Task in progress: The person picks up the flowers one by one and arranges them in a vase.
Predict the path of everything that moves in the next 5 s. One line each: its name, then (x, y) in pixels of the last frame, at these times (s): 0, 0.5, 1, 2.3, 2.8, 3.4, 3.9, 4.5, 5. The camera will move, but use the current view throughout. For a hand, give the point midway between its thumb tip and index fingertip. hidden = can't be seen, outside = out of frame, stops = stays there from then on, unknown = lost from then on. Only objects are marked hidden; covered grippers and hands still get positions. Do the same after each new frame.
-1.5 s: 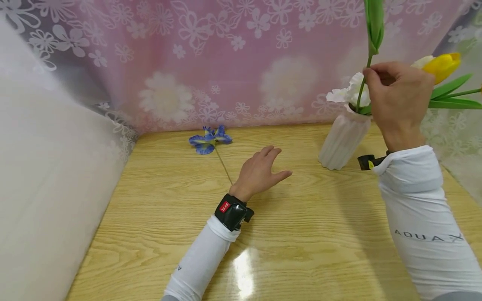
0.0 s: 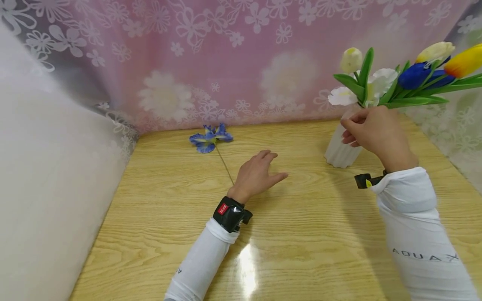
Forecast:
blue iris flower: (215, 145) (215, 145) (215, 145) (215, 145) (214, 145) (218, 140) (226, 116) (297, 90) (380, 66)
left hand: (285, 165) (272, 166) (261, 167) (217, 176) (212, 178) (212, 178) (225, 173) (252, 166) (267, 163)
right hand: (344, 125) (317, 142) (297, 150) (236, 166) (225, 166) (229, 165) (245, 148) (295, 121) (355, 96)

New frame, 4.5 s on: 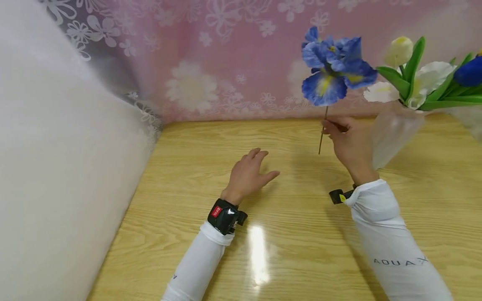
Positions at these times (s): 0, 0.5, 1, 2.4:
blue iris flower: (331, 85) (434, 60) outside hidden
left hand: (275, 163) (291, 161) stops
right hand: (325, 119) (398, 94) (453, 66) unknown

